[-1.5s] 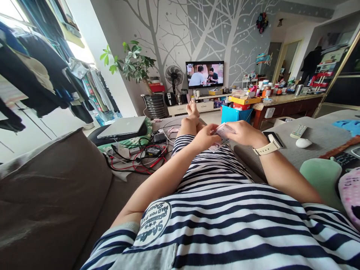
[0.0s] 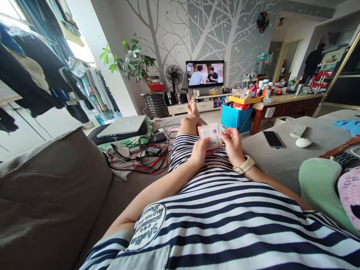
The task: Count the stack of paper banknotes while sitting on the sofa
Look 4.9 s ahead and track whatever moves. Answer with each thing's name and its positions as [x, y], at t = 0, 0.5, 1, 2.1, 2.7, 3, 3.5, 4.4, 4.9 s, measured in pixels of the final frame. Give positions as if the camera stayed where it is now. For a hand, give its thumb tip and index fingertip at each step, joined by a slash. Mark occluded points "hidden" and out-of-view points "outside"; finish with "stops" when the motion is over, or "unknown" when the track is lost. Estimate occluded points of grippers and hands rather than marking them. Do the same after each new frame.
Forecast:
left hand: [209, 138]/[212, 138] [211, 136]/[216, 138] [212, 140]/[212, 137] [205, 124]/[204, 121] [206, 132]/[209, 130] [206, 132]/[211, 130] stops
right hand: [219, 132]/[224, 132] [209, 141]/[213, 129] [216, 134]/[222, 138] [224, 132]/[224, 140] [220, 134]/[223, 140] [221, 133]/[223, 141] [225, 131]/[223, 141] [222, 133]/[225, 142] [223, 132]/[223, 138]

